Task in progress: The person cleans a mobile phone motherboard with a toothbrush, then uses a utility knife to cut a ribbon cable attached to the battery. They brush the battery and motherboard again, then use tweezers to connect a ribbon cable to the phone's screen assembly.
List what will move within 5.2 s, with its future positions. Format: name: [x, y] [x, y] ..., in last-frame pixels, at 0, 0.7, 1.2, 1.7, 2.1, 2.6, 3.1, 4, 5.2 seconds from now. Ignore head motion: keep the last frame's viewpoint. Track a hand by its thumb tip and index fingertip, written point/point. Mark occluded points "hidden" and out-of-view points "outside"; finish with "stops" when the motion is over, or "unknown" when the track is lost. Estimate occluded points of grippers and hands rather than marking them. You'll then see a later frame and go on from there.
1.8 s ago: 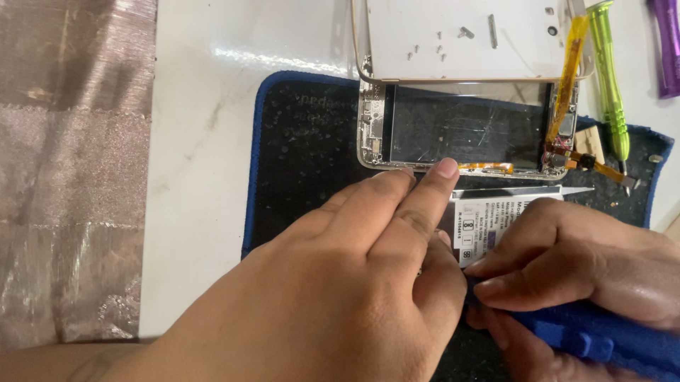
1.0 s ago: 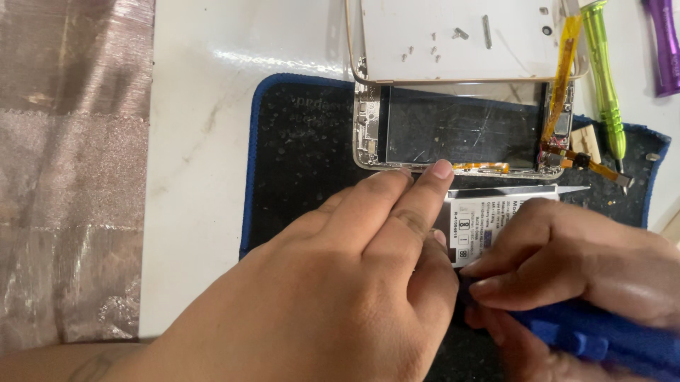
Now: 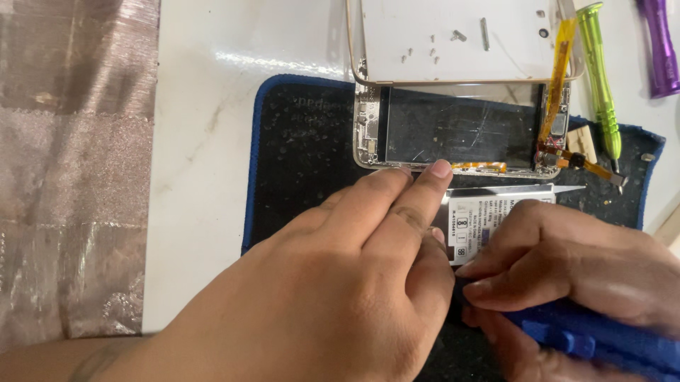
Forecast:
blue utility knife: [582, 333] [579, 322] [583, 316] [580, 317] [579, 322] [578, 321] [578, 321] [588, 308] [595, 306]
left hand: [423, 278]/[397, 244] [406, 269]/[385, 245] [399, 267]/[382, 241] [397, 266]/[387, 237] [396, 267]/[387, 233] [398, 270]/[389, 234] [400, 278]/[389, 241] [432, 267]/[407, 222] [436, 258]/[422, 181]
right hand: [475, 325]/[477, 301] [475, 315]/[483, 303] [483, 315]/[487, 301] [477, 314]/[483, 301] [477, 315]/[482, 300] [477, 317]/[480, 303] [475, 327]/[479, 303] [491, 312]/[490, 288] [506, 312]/[499, 286]

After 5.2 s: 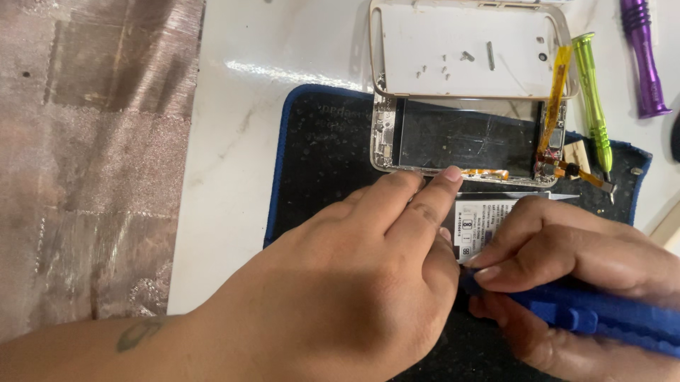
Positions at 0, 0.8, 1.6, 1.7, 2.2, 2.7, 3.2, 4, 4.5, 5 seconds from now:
left hand: [439, 260]/[427, 187] [425, 269]/[398, 238] [428, 265]/[409, 218] [426, 264]/[407, 220] [416, 266]/[395, 239] [416, 265]/[397, 236] [416, 266]/[396, 237] [417, 264]/[393, 242] [414, 265]/[393, 238] [408, 271]/[394, 237]
right hand: [504, 318]/[498, 292] [494, 319]/[492, 298] [493, 320]/[494, 299] [492, 321]/[494, 299] [487, 317]/[492, 302] [486, 318]/[491, 301] [486, 319]/[491, 302] [486, 314]/[491, 298] [483, 315]/[488, 296] [477, 315]/[488, 299]

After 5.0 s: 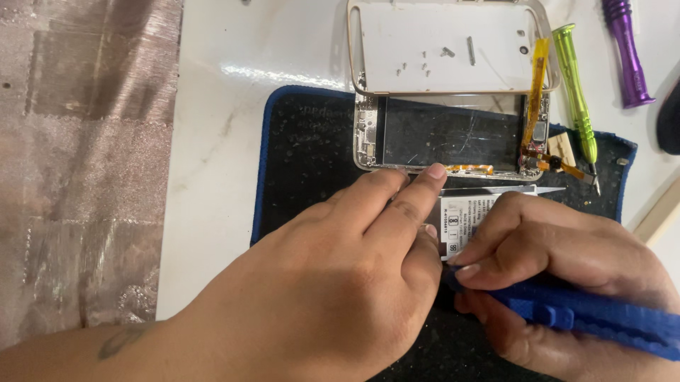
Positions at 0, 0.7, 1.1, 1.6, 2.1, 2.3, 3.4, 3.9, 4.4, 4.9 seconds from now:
blue utility knife: [576, 310] [576, 310] [576, 313] [574, 316] [575, 314] [577, 311] [575, 318] [601, 334] outside [671, 253]
phone motherboard and white-labelled panel assembly: [460, 224] [461, 224] [461, 224] [460, 225] [460, 225] [461, 224] [462, 227] [457, 229] [441, 223] [447, 219]
left hand: [403, 269]/[387, 235] [402, 261]/[381, 240] [405, 259]/[382, 237] [401, 264]/[383, 237] [399, 265]/[382, 238] [399, 264]/[384, 235] [400, 267]/[382, 238] [390, 273]/[397, 226] [369, 262]/[395, 216] [372, 250]/[394, 217]
right hand: [474, 310]/[485, 294] [470, 311]/[482, 292] [478, 317]/[481, 298] [474, 319]/[482, 300] [480, 318]/[483, 294] [478, 318]/[481, 293] [477, 319]/[480, 301] [555, 289]/[574, 279] outside [651, 267]/outside

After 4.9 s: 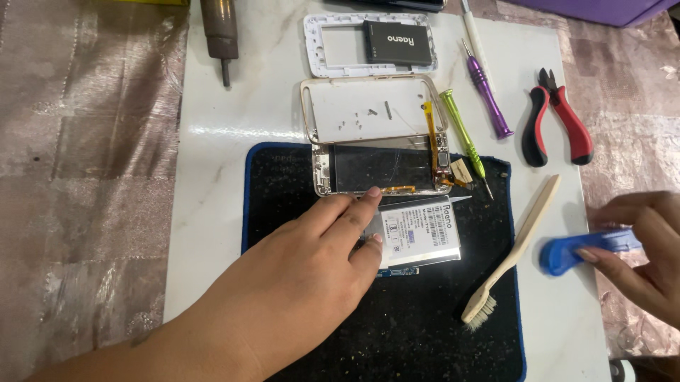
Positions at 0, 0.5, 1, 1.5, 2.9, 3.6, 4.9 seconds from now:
cream toothbrush: [514, 253] [514, 263] [443, 251] [430, 252] [457, 258] [460, 290] [475, 247]
left hand: [345, 271]/[360, 240] [353, 269]/[362, 239] [346, 280]/[372, 229] [363, 284]/[369, 238] [361, 292]/[361, 244] [356, 296]/[360, 247] [347, 305]/[366, 246]
right hand: [583, 261]/[602, 231] [535, 265]/[526, 240] [451, 270]/[439, 236] [440, 261]/[439, 231] [458, 276]/[451, 236] [489, 280]/[477, 240] [503, 261]/[477, 199]

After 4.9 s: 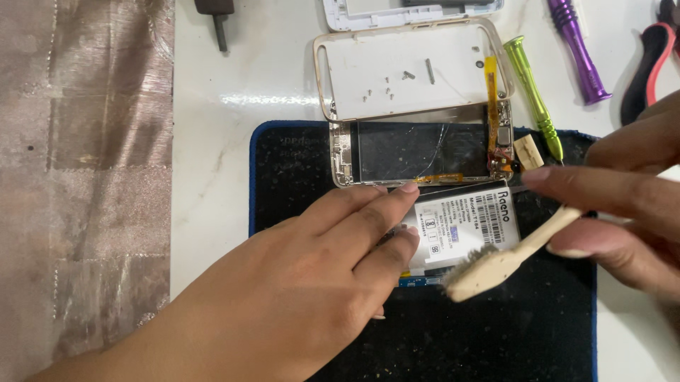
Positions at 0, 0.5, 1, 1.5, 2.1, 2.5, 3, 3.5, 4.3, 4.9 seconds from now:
cream toothbrush: [531, 242] [469, 262] [578, 249] [512, 303] [514, 315] stops
phone motherboard and white-labelled panel assembly: [446, 233] [441, 233] [445, 235] [437, 236] [433, 236] [430, 236] [428, 236] [424, 241] [417, 251] [433, 252]
left hand: [373, 298]/[397, 234] [370, 291]/[398, 235] [381, 310]/[400, 236] [378, 327]/[400, 215] [364, 310]/[377, 203] [362, 309]/[372, 204] [360, 311]/[374, 207] [360, 314]/[379, 216] [345, 304]/[359, 226] [392, 295]/[434, 190]
right hand: [564, 254]/[536, 178] [477, 286]/[464, 235] [547, 253]/[529, 200] [538, 323]/[527, 280] [514, 279]/[501, 215] [494, 283]/[476, 171] [485, 277]/[470, 177] [471, 297]/[457, 192] [452, 298]/[443, 212] [474, 270]/[445, 201]

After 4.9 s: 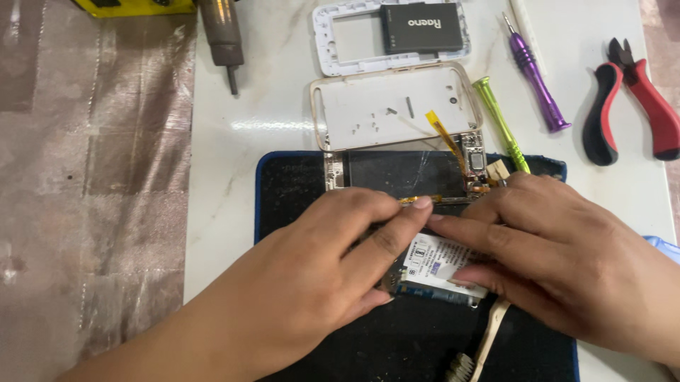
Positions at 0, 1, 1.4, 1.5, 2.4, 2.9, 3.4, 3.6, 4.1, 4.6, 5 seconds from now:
phone motherboard and white-labelled panel assembly: [427, 267] [445, 263] [452, 259] [455, 260] [459, 273] [456, 276] [450, 277] [448, 277] [446, 265] [440, 260] [445, 270]
left hand: [389, 309]/[423, 208] [416, 323]/[440, 199] [417, 324]/[424, 203] [418, 322]/[424, 203] [417, 322]/[450, 216] [419, 321]/[430, 241] [410, 324]/[422, 246] [408, 322]/[423, 245] [419, 330]/[429, 217] [399, 265]/[409, 232] [407, 267]/[420, 238]
right hand: [468, 285]/[437, 219] [505, 251]/[469, 218] [514, 243]/[483, 216] [515, 244]/[486, 216] [516, 268]/[484, 241] [511, 272]/[479, 244] [506, 275]/[468, 251] [506, 278]/[470, 252] [504, 263]/[483, 237] [492, 268]/[473, 236] [495, 269]/[462, 221]

